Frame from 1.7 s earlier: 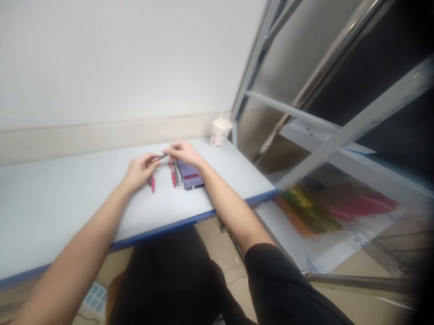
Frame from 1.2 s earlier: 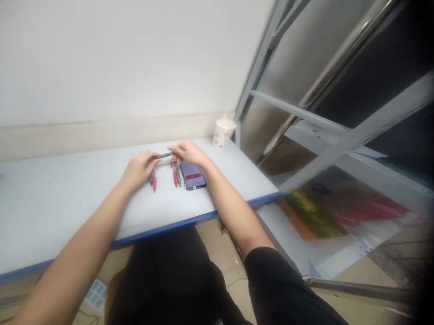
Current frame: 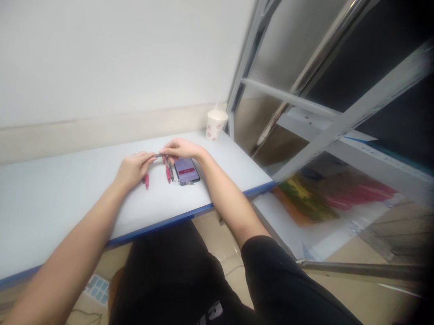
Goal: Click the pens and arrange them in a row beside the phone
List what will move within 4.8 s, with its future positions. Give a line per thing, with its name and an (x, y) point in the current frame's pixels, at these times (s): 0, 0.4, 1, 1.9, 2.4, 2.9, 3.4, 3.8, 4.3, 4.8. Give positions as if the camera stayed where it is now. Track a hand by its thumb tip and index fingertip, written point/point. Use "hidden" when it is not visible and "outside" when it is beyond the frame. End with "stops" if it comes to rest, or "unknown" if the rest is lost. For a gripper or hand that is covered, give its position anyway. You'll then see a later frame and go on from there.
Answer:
black-grip click pen: (157, 156) (158, 154) (159, 157) (167, 146) (170, 151) (161, 158) (161, 160) (164, 160) (162, 161) (160, 167)
red click pen: (147, 179) (147, 179) (147, 179) (152, 177) (151, 174) (151, 171) (151, 170) (143, 159) stops
left hand: (154, 159)/(158, 159) (153, 156)/(155, 157) (155, 149)/(146, 146) (158, 167)/(151, 175) (155, 163)/(150, 171) (154, 162)/(148, 171) (150, 159)/(147, 169) (141, 151)/(142, 157) (144, 154)/(136, 141) (143, 152)/(137, 139)
right hand: (158, 154)/(166, 162) (156, 151)/(166, 162) (154, 163)/(149, 154) (163, 137)/(167, 130) (162, 143)/(165, 135) (154, 147)/(156, 141) (154, 148)/(156, 142) (156, 148)/(160, 142) (152, 151)/(155, 146) (150, 153)/(153, 148)

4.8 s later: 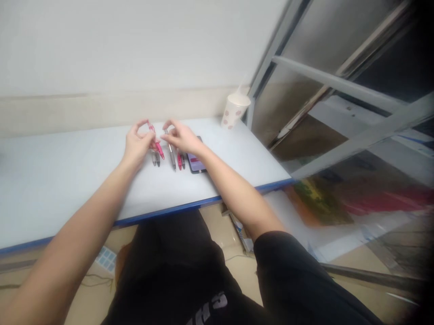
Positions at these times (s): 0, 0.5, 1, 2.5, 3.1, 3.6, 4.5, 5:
red click pen: (156, 142) (155, 140) (151, 132) (173, 139) (171, 138) (172, 123) stops
left hand: (155, 135)/(148, 121) (155, 136)/(144, 121) (150, 127)/(134, 119) (168, 143)/(168, 148) (168, 140)/(167, 148) (166, 137)/(166, 150) (167, 136)/(167, 141) (165, 134)/(166, 140)
right hand: (161, 136)/(165, 131) (167, 144)/(168, 139) (161, 127)/(168, 142) (174, 141)/(177, 141) (174, 137)/(177, 137) (177, 115)/(175, 109) (185, 107)/(187, 103) (179, 114)/(181, 111)

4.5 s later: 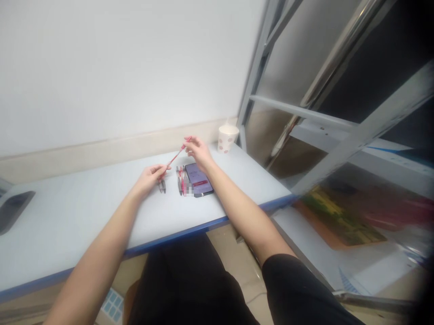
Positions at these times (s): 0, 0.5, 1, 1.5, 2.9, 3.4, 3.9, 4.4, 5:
red click pen: (175, 158) (173, 158) (168, 165) (166, 165) (160, 163) (159, 164) (159, 163) (160, 167) (171, 168)
left hand: (170, 167)/(171, 170) (169, 165)/(170, 170) (170, 168)/(169, 168) (166, 166)/(160, 167) (158, 156)/(154, 165) (156, 158)/(156, 165) (159, 156)/(158, 164) (160, 157)/(155, 162) (164, 168)/(162, 168)
right hand: (184, 143)/(185, 139) (179, 149)/(181, 145) (172, 160)/(177, 165) (172, 159)/(177, 166) (169, 162)/(176, 171) (168, 163)/(169, 165) (167, 162)/(171, 167) (162, 170)/(167, 169) (169, 163)/(169, 153)

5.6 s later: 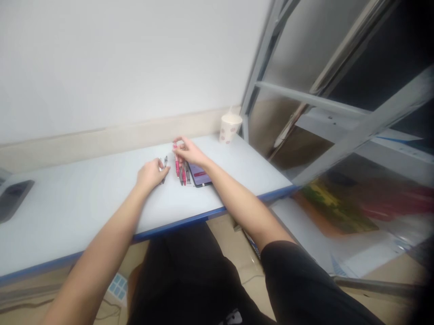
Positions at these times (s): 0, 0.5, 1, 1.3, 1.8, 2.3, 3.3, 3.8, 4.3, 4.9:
red click pen: (176, 160) (174, 162) (175, 162) (175, 166) (176, 168) (174, 167) (176, 174) stops
black-grip click pen: (165, 169) (165, 170) (164, 164) (164, 163) (164, 162) (165, 163) (170, 168) (159, 154) stops
left hand: (169, 167)/(162, 169) (166, 169)/(163, 173) (165, 163)/(162, 169) (166, 160)/(162, 167) (165, 160)/(162, 167) (166, 160)/(163, 168) (174, 163)/(169, 171) (166, 155)/(157, 150) (164, 153)/(146, 140) (153, 143)/(147, 151)
right hand: (172, 150)/(173, 143) (171, 152)/(170, 145) (171, 152)/(170, 147) (170, 154)/(168, 148) stops

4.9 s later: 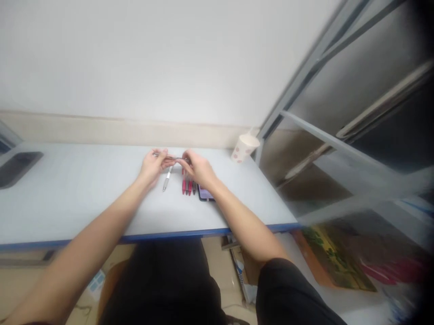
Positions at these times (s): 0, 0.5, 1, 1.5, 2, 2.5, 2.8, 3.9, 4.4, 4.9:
black-grip click pen: (171, 159) (182, 169) (180, 168) (181, 170) (184, 170) (189, 162) (190, 159) (187, 172) stops
left hand: (168, 146)/(160, 152) (179, 165)/(174, 174) (178, 163)/(166, 176) (178, 166)/(169, 177) (180, 167)/(170, 178) (183, 170)/(180, 175) (182, 170)/(177, 176) (185, 177)/(186, 180) (184, 175)/(185, 177) (184, 174)/(185, 176)
right hand: (176, 160)/(180, 161) (186, 159)/(192, 170) (186, 165)/(188, 171) (186, 172)/(187, 171) (189, 173)/(192, 171) (197, 158)/(199, 156) (202, 151)/(204, 151) (189, 168)/(201, 179) (191, 166)/(199, 176) (189, 172)/(191, 172)

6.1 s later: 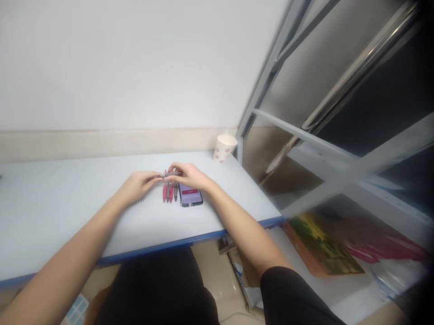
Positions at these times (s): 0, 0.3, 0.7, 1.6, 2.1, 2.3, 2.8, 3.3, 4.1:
black-grip click pen: (165, 176) (165, 176) (167, 170) (158, 173) (174, 166) (179, 162) (162, 176) (161, 177) (159, 177)
left hand: (162, 179)/(164, 180) (161, 179)/(164, 180) (155, 169)/(158, 166) (151, 166)/(149, 165) (149, 179)/(149, 168) (150, 177)/(151, 165) (151, 176)/(153, 164) (152, 176)/(154, 163) (151, 167)/(154, 161)
right hand: (166, 177)/(172, 180) (167, 175)/(172, 184) (169, 169)/(179, 180) (151, 167)/(153, 158) (169, 155)/(176, 149) (172, 152)/(179, 147) (156, 165)/(162, 159) (156, 167)/(159, 160) (154, 168)/(158, 160)

